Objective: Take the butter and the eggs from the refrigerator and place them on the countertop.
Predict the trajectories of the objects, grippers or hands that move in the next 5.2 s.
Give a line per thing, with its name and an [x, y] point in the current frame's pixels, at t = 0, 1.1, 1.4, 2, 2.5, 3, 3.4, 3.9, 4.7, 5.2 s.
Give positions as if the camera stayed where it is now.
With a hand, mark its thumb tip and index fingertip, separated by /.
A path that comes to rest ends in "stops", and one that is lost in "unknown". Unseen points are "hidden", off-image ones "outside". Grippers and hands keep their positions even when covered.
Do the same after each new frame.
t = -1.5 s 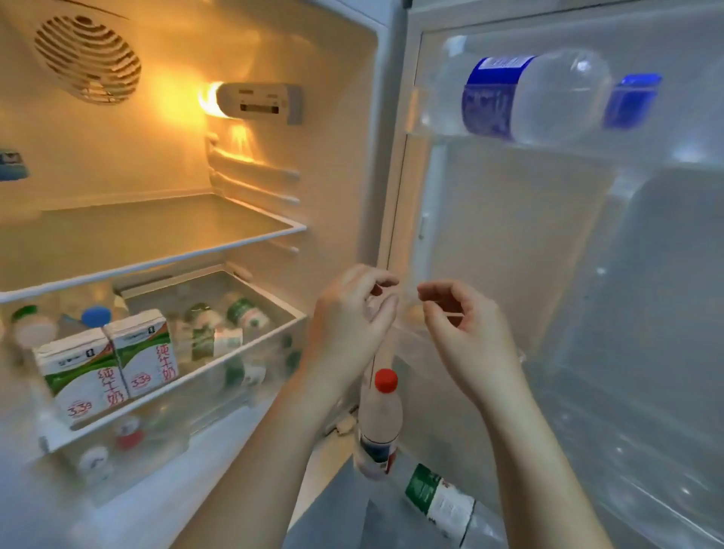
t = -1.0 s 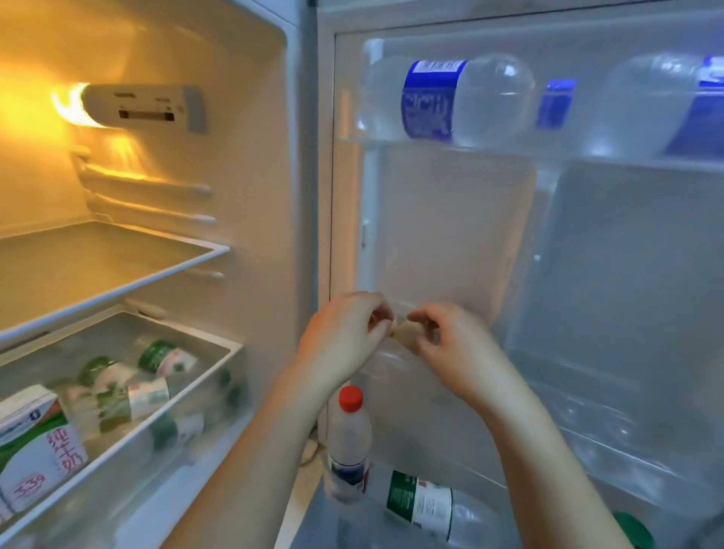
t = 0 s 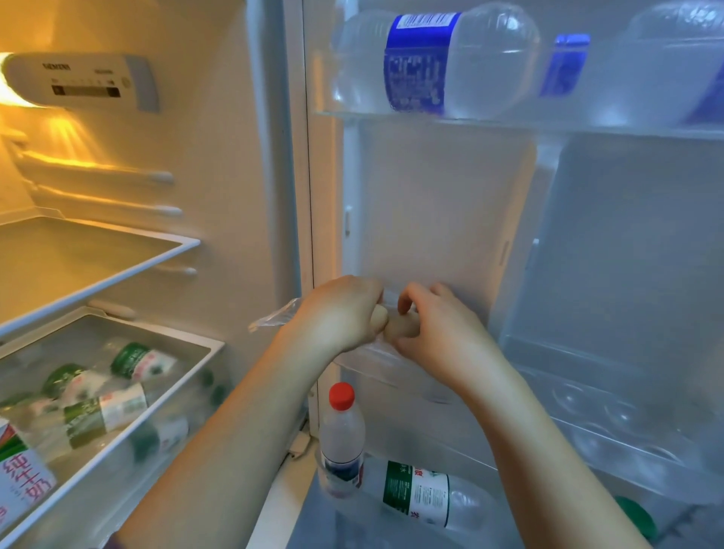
brown egg: [377, 318] [368, 320] [372, 318] [370, 306] [344, 277] [260, 371] outside hidden hidden hidden
brown egg: [402, 327] [439, 306] [459, 290] [433, 290] [430, 284] [371, 327] [380, 479] hidden hidden hidden
left hand: [374, 310]/[372, 309] [363, 321]/[356, 318] [370, 313]/[362, 315] [371, 313]/[373, 310] [348, 262]/[361, 259] [258, 335]/[272, 341] outside unknown
right hand: [390, 328]/[396, 306] [418, 297]/[439, 296] [436, 283]/[451, 272] [424, 271]/[415, 270] [433, 255]/[413, 259] [356, 292]/[348, 299] [343, 441]/[344, 445] unknown

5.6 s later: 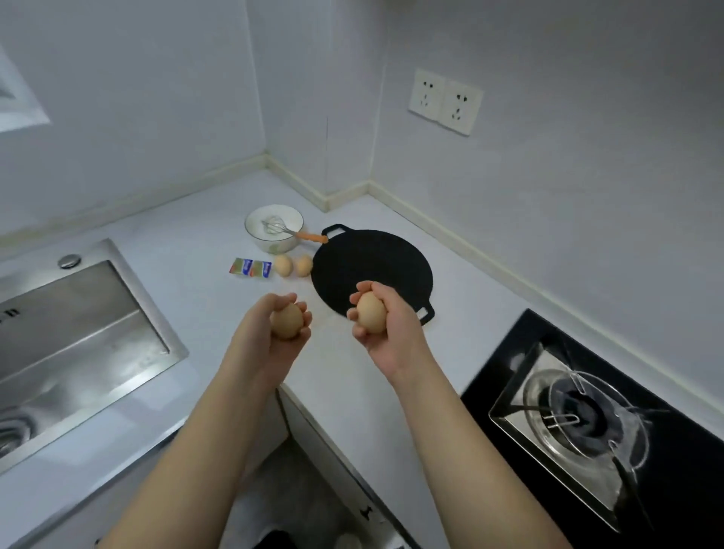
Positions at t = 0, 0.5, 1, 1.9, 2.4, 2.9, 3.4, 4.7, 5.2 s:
brown egg: [286, 320] [250, 283] [274, 291] [283, 282] [284, 282] [284, 282] hidden hidden hidden
brown egg: [371, 312] [304, 276] [300, 283] [304, 281] [304, 281] [304, 281] hidden hidden hidden
left hand: [294, 303]/[301, 299] [259, 282]/[252, 261] [273, 293]/[271, 276] [286, 283]/[279, 273] [282, 293]/[279, 269] [350, 328]/[359, 306] outside unknown
right hand: [364, 289]/[354, 290] [288, 282]/[299, 259] [290, 285]/[298, 267] [293, 287]/[307, 271] [305, 295]/[318, 276] [395, 345]/[405, 330] outside unknown

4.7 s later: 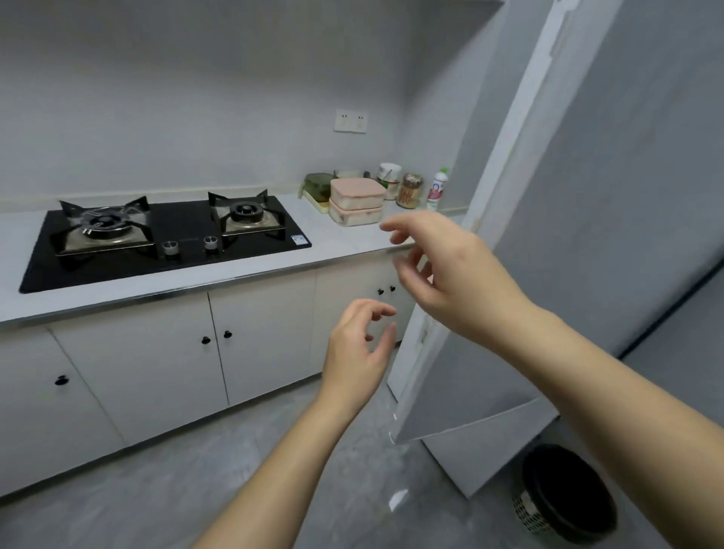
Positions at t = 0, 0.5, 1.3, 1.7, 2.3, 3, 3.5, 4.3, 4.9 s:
refrigerator door: [588, 215] [712, 219] [566, 160] [519, 138] [506, 129] [523, 125] [530, 122] [548, 126] [546, 134]
left hand: [392, 325]/[399, 314] [468, 315]/[465, 311] [414, 261]/[410, 259] [401, 216]/[403, 220] [412, 190]/[415, 194] [436, 177]/[435, 185] [446, 174]/[446, 182] [462, 173]/[462, 183] [464, 176]/[464, 185]
right hand: [402, 253]/[383, 227] [474, 253]/[465, 263] [407, 194]/[426, 203] [405, 167]/[413, 176] [422, 152]/[425, 160] [448, 153]/[451, 154] [453, 140]/[456, 146] [472, 141]/[472, 147] [472, 144]/[473, 148]

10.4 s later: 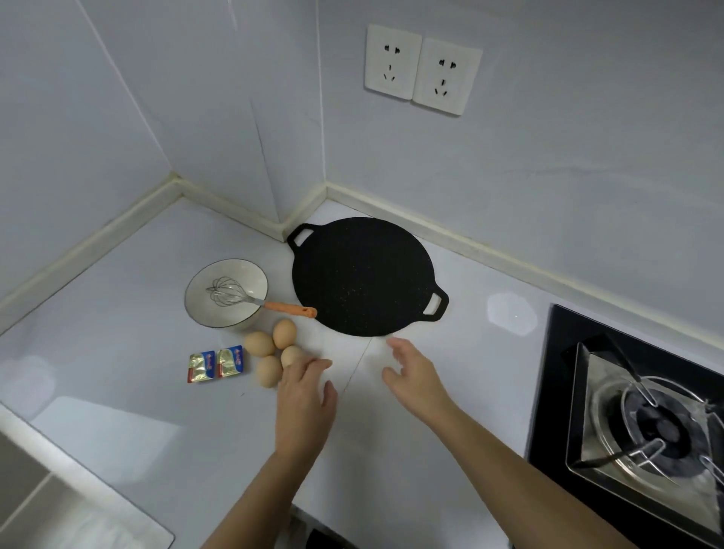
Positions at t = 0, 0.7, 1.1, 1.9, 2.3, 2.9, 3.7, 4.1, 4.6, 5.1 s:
brown egg: [268, 371] [266, 371] [278, 378] [491, 328] [520, 298] [528, 286] stops
brown egg: [294, 359] [294, 360] [306, 371] [511, 334] [539, 302] [542, 297] stops
left hand: [329, 387]/[330, 366] [270, 381]/[257, 369] [283, 389]/[277, 363] [494, 334]/[494, 308] [524, 300]/[525, 285] [529, 292]/[529, 279] [528, 300]/[527, 275] [489, 324]/[488, 301] [346, 388]/[342, 367] [262, 366]/[246, 332]
right hand: [386, 369]/[387, 338] [276, 368]/[289, 347] [293, 385]/[299, 354] [507, 339]/[513, 319] [546, 300]/[547, 292] [551, 294]/[560, 289] [548, 300]/[563, 289] [525, 328]/[532, 308] [381, 376]/[382, 358] [286, 360]/[293, 313]

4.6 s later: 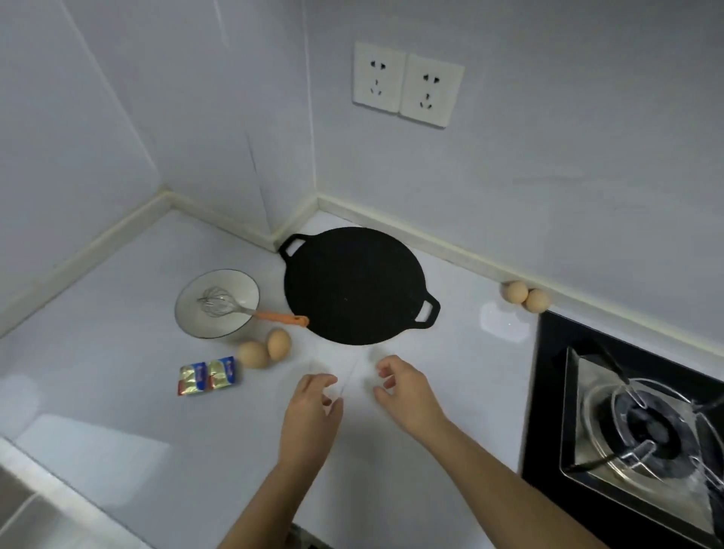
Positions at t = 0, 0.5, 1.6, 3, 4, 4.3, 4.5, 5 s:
brown egg: [252, 354] [251, 353] [284, 403] [467, 303] [475, 276] [480, 276] stops
brown egg: [278, 344] [278, 345] [315, 401] [490, 311] [495, 283] [497, 283] [497, 283] [502, 279]
left hand: [339, 397]/[335, 375] [255, 376]/[237, 343] [288, 412]/[287, 385] [469, 309]/[474, 287] [475, 285]/[472, 270] [479, 285]/[481, 271] [479, 285]/[480, 269] [468, 298]/[464, 265]
right hand: [374, 384]/[374, 366] [278, 369]/[285, 322] [307, 414]/[309, 384] [486, 318]/[486, 302] [495, 292]/[502, 282] [493, 294]/[503, 286] [493, 292]/[505, 282] [490, 309]/[501, 287]

